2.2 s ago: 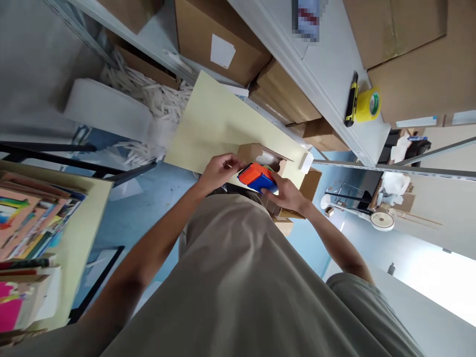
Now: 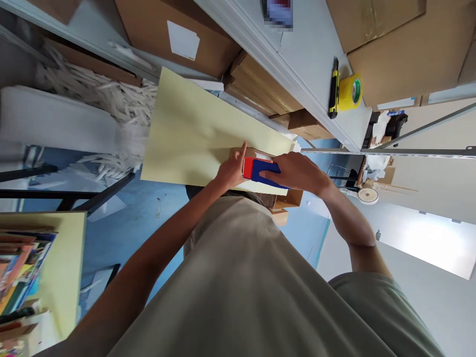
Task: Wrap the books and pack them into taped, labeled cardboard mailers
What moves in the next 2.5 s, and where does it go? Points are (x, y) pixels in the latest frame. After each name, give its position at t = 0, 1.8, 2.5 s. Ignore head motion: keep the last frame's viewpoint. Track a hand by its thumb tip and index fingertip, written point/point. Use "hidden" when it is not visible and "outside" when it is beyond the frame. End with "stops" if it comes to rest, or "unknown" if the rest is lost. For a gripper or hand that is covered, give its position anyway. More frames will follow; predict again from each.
blue and orange tape dispenser: (264, 173) (284, 165) (302, 172)
small brown cardboard mailer box: (260, 163) (243, 165) (236, 162)
left hand: (252, 177)/(244, 145) (247, 166)/(244, 156) (251, 169)/(245, 158)
right hand: (260, 173)/(276, 177) (276, 168)/(281, 160) (299, 174)/(302, 176)

